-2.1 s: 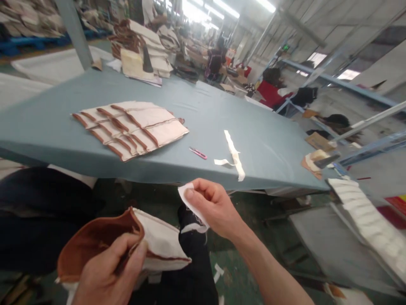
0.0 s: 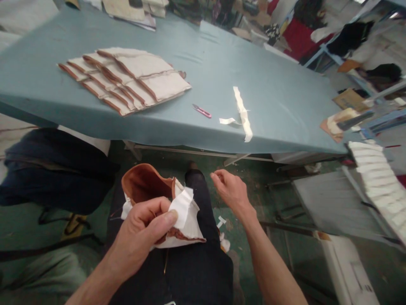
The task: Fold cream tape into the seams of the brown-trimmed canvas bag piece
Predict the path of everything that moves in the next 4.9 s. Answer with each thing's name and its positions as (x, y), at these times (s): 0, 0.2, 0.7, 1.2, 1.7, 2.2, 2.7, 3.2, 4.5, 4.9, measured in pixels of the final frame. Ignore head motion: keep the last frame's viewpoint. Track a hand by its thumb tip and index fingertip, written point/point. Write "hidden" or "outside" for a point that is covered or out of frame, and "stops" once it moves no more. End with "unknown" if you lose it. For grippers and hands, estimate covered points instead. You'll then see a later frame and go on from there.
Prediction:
brown-trimmed canvas bag piece: (162, 203) (160, 201) (157, 192) (156, 193) (158, 195) (158, 192) (160, 193) (159, 195) (141, 203) (144, 199)
cream tape strip: (183, 208) (180, 203) (174, 202) (173, 198) (181, 191) (182, 183) (179, 186) (179, 195) (170, 206) (201, 198)
left hand: (177, 210)/(164, 232) (179, 200)/(164, 222) (171, 193)/(159, 216) (158, 183)/(165, 215) (168, 186)/(166, 209) (189, 188)/(187, 190) (177, 190)/(171, 205) (173, 192)/(168, 213) (152, 221)/(146, 229) (143, 211)/(142, 221)
right hand: (210, 175)/(212, 180) (201, 193)/(197, 185) (176, 200)/(164, 198) (174, 194)/(172, 201) (183, 186)/(178, 192) (185, 179)/(184, 183) (187, 175)/(183, 182) (176, 190)/(174, 193) (170, 194)/(174, 203) (203, 187)/(204, 192)

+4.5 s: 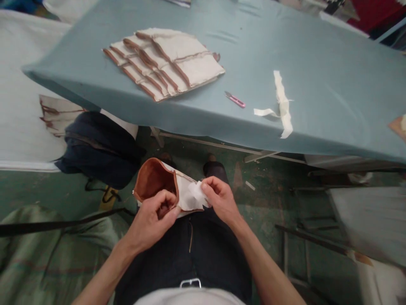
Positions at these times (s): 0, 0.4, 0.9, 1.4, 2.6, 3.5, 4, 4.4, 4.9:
brown-trimmed canvas bag piece: (170, 188) (172, 184) (191, 186) (185, 183) (178, 181) (177, 184) (178, 186) (185, 186) (192, 191)
cream tape strip: (197, 195) (227, 192) (216, 211) (204, 195) (194, 189) (195, 202) (197, 202) (195, 212) (191, 205)
left hand: (180, 206)/(173, 212) (172, 195)/(169, 204) (185, 175)/(185, 190) (189, 174)/(185, 197) unknown
right hand: (198, 184)/(199, 192) (230, 181)/(230, 186) (214, 199)/(215, 210) (202, 187)/(204, 196) (188, 184)/(192, 189) (184, 184)/(196, 188) (190, 179)/(196, 186) (195, 185)/(196, 168) (193, 183)/(207, 185)

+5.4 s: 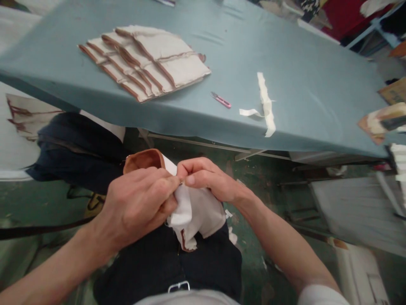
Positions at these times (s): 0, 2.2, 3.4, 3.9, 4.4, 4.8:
brown-trimmed canvas bag piece: (181, 197) (172, 197) (161, 179) (181, 190) (180, 199) (153, 190)
cream tape strip: (181, 206) (178, 221) (175, 192) (164, 209) (121, 214) (170, 214)
left hand: (168, 187)/(179, 193) (181, 198)/(161, 214) (176, 177)/(159, 192) (165, 167)/(164, 178) (148, 161)/(170, 173) (158, 176)/(156, 191)
right hand: (180, 184)/(188, 187) (172, 191)/(183, 196) (167, 199)/(178, 212) (151, 229)/(173, 253) unknown

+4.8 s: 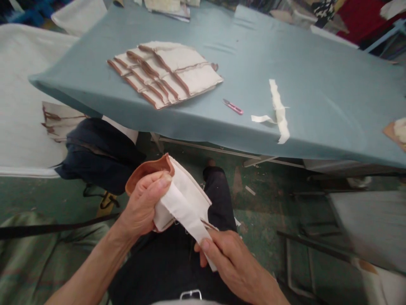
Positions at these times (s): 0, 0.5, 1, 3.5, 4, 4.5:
brown-trimmed canvas bag piece: (173, 191) (181, 190) (179, 210) (200, 222) (194, 232) (168, 187)
cream tape strip: (186, 216) (193, 211) (198, 228) hidden hidden hidden
left hand: (179, 178)/(174, 193) (189, 191)/(179, 213) (193, 193)/(195, 213) unknown
right hand: (202, 239)/(203, 262) (180, 212)/(199, 208) (176, 225)/(203, 210) (172, 262)/(178, 247) unknown

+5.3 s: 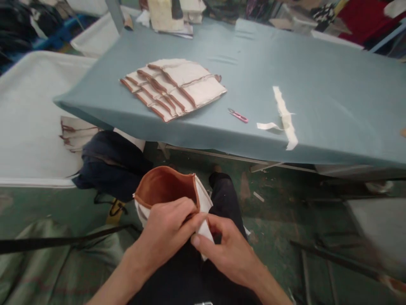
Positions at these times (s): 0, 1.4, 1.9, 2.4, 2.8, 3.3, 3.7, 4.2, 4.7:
brown-trimmed canvas bag piece: (173, 202) (200, 212) (182, 191) (183, 190) (200, 205) (200, 220) (198, 218) (195, 213) (220, 223)
cream tape strip: (204, 236) (236, 249) (208, 211) (175, 226) (237, 173) (214, 178) (212, 178) (222, 170) (232, 168)
left hand: (199, 209)/(188, 226) (221, 233)/(223, 233) (196, 202)/(194, 208) (191, 186)/(185, 197) (208, 207)/(201, 216) (197, 194)/(188, 212) (201, 202)/(181, 216) (185, 217)/(164, 236) (192, 196)/(196, 186)
right hand: (190, 235)/(197, 243) (224, 225)/(232, 244) (203, 198)/(205, 217) (196, 216)/(196, 245) (223, 175)/(212, 184) (203, 193)/(217, 197) (201, 196)/(216, 199) (220, 169)/(223, 185) (219, 189)/(224, 189)

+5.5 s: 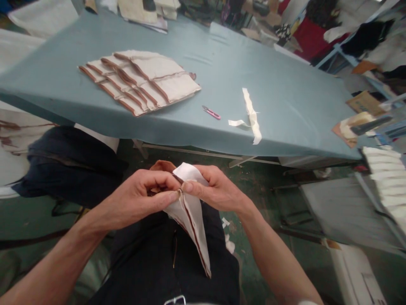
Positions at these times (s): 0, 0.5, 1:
cream tape strip: (190, 174) (194, 177) (198, 177)
right hand: (177, 190)/(183, 189) (179, 206)/(188, 196) (191, 194)/(198, 193)

